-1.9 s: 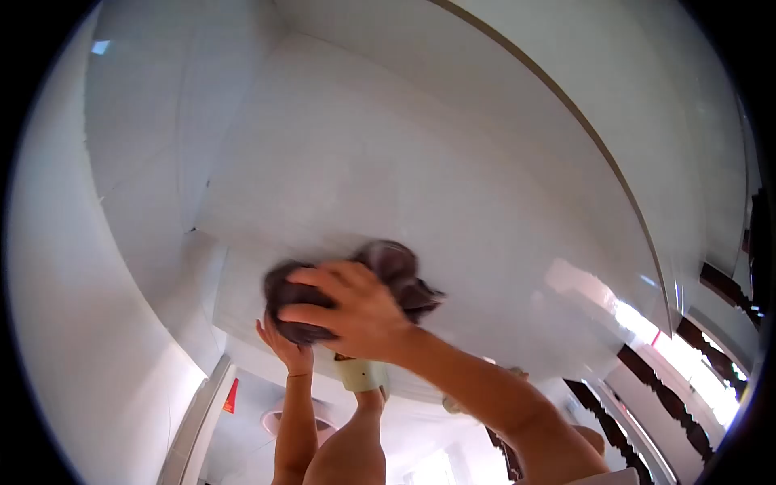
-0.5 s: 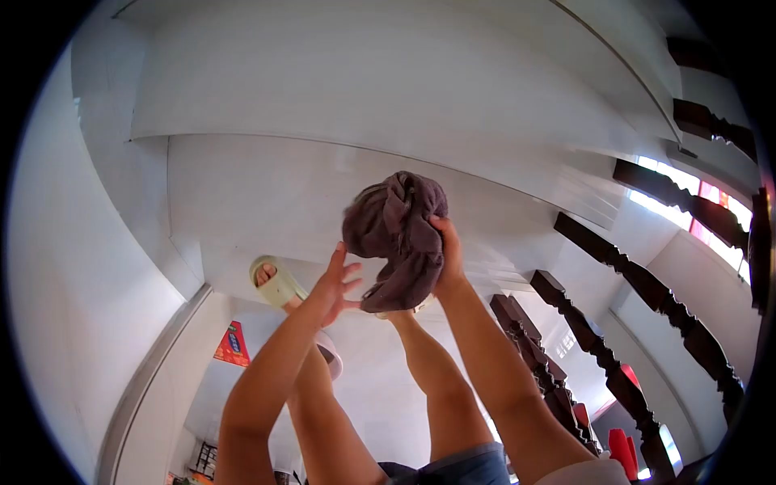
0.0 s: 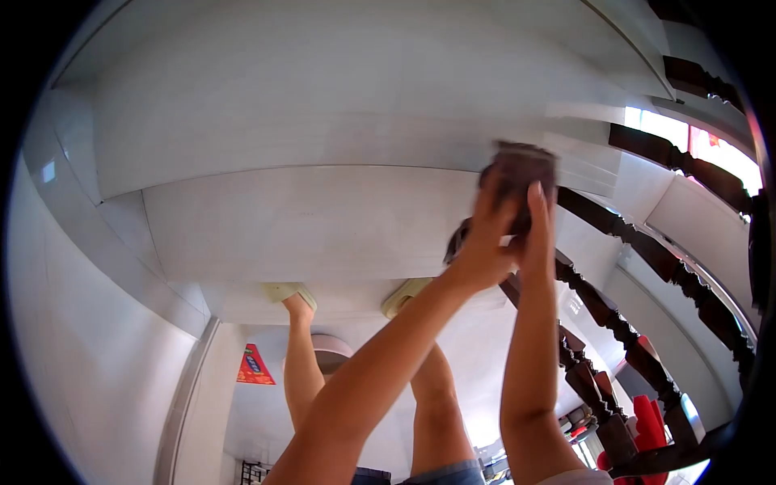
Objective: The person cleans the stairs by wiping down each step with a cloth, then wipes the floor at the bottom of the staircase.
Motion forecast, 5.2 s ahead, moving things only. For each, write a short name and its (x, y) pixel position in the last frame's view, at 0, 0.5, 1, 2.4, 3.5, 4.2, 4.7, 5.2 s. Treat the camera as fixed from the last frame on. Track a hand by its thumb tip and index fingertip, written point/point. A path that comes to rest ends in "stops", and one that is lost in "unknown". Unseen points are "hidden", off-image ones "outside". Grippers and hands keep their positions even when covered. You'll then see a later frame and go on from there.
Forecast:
brown cleaning cloth: (515, 194) (303, 111) (206, 157) (457, 158) (555, 226) (558, 220) (514, 212) (492, 238)
left hand: (518, 239)/(521, 187) (268, 277)/(271, 269) (269, 292)/(266, 280) (352, 244)/(291, 258) (352, 240)/(291, 258) (355, 240)/(293, 255) (343, 239)/(283, 256) (346, 239)/(285, 256)
right hand: (535, 183)/(537, 161) (253, 102)/(254, 71) (170, 205)/(159, 196) (398, 162)/(408, 132) (569, 217)/(584, 215) (550, 218)/(574, 217) (509, 226)/(525, 208) (466, 242)/(477, 229)

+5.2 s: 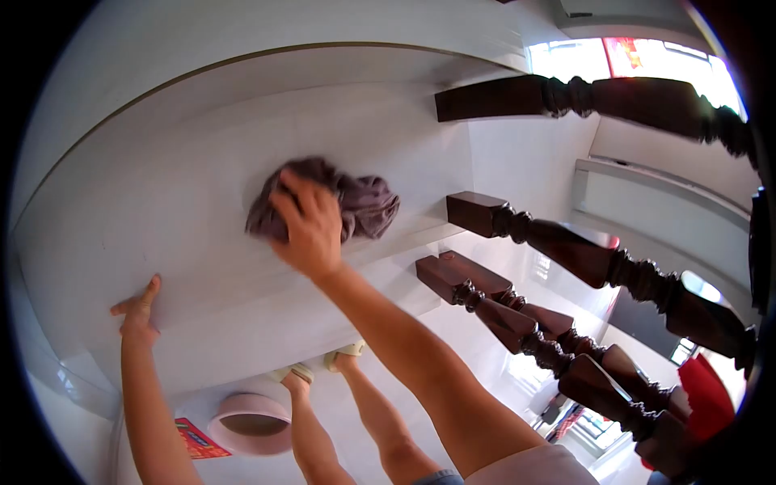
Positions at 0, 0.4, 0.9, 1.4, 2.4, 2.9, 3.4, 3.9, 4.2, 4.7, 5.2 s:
brown cleaning cloth: (325, 202) (454, 256) (449, 245) (323, 229) (361, 150) (361, 156) (371, 156) (344, 170) (346, 157) (359, 166) (353, 167)
left hand: (155, 273)/(116, 312) (150, 270)/(134, 295) (151, 269)/(127, 283) (129, 246)/(115, 281) (137, 254)/(118, 280) stops
right hand: (285, 224)/(284, 193) (455, 263)/(470, 252) (434, 255)/(448, 243) (274, 240)/(262, 219) (442, 116)/(476, 84) (420, 120)/(428, 95) (415, 98)/(432, 97) (376, 133)/(406, 110) (425, 101)/(434, 98) (433, 102)/(435, 89) (380, 85)/(431, 85)

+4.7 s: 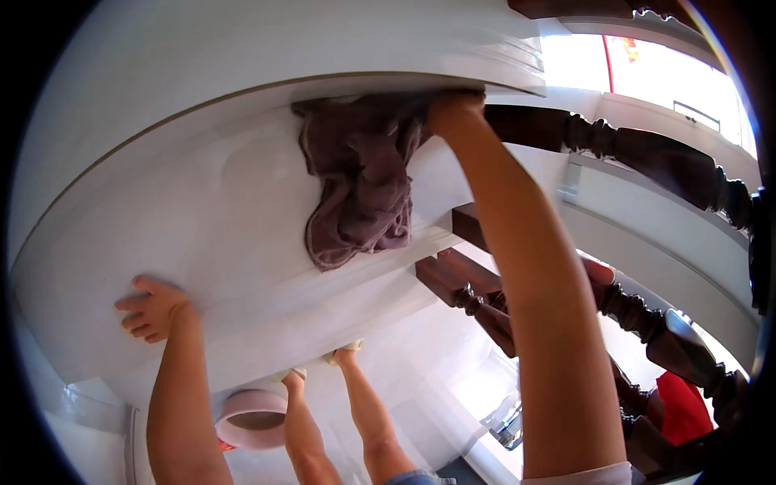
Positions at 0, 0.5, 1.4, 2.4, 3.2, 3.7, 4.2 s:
brown cleaning cloth: (364, 172) (359, 176) (319, 205) (216, 248) (102, 275) (178, 192) (108, 147)
left hand: (135, 279)/(118, 307) (135, 278)/(119, 306) (138, 277)/(118, 307) (158, 338)/(136, 326) (153, 350)/(136, 351) stops
right hand: (444, 109)/(445, 94) (392, 91)/(443, 92) (317, 121)/(368, 95) (207, 245)/(192, 205) (68, 298)/(62, 309) (155, 202)/(179, 154) (76, 143)/(92, 67)

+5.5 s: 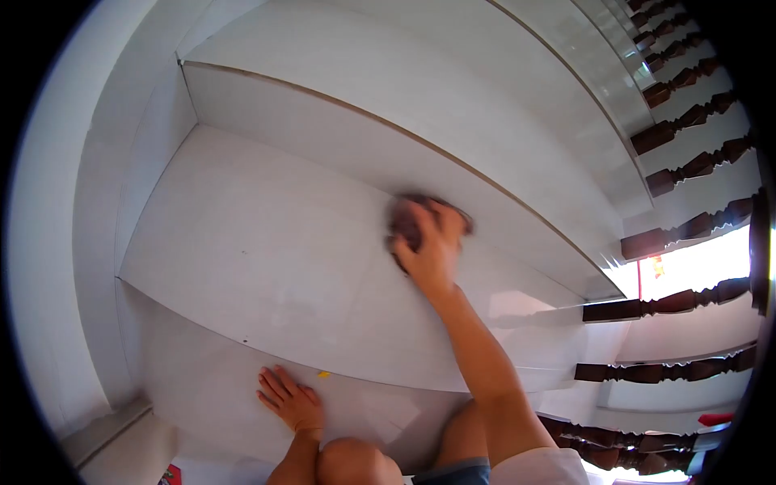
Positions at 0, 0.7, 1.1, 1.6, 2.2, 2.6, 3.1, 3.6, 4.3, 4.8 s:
brown cleaning cloth: (424, 224) (449, 190) (203, 112) (387, 219) (371, 179) (525, 264) (580, 304) (435, 288) (562, 333) (270, 376)
right hand: (397, 241)/(413, 204) (452, 208)/(435, 204) (198, 127)/(187, 123) (400, 234)/(397, 207) (358, 193)/(344, 188) (520, 274)/(518, 271) (596, 299)/(594, 294) (425, 304)/(437, 268) (559, 337)/(574, 329) (273, 394)/(262, 369)

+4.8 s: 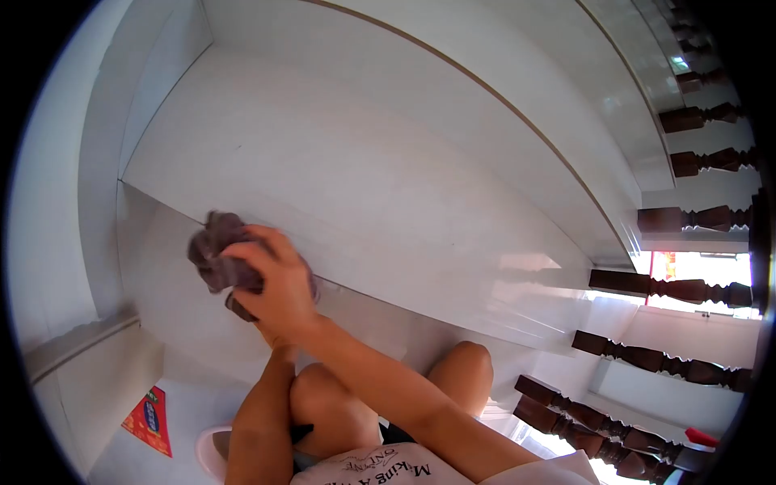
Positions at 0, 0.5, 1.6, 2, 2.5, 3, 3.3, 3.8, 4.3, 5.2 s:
brown cleaning cloth: (240, 264) (475, 257) (281, 234) (311, 263) (434, 249) (477, 243) (474, 244) (474, 245) (475, 244) (458, 262)
right hand: (241, 288)/(232, 254) (460, 279)/(490, 253) (294, 276)/(290, 230) (341, 273)/(342, 240) (426, 259)/(436, 238) (460, 248)/(478, 222) (461, 247)/(476, 222) (461, 246)/(475, 223) (462, 245)/(476, 223) (463, 260)/(475, 231)

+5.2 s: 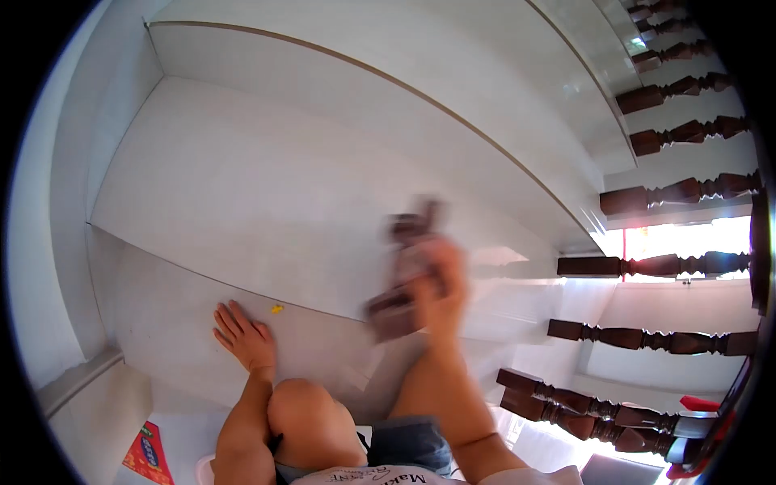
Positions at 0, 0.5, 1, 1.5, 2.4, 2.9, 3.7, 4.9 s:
brown cleaning cloth: (409, 273) (418, 191) (158, 104) (108, 272) (121, 268) (131, 172) (178, 107) (129, 215)
right hand: (414, 270)/(422, 241) (405, 184)/(418, 164) (146, 106)/(168, 69) (111, 282)/(95, 265) (111, 262)/(104, 260) (127, 201)/(120, 188) (167, 127)/(165, 102) (121, 235)/(113, 228)

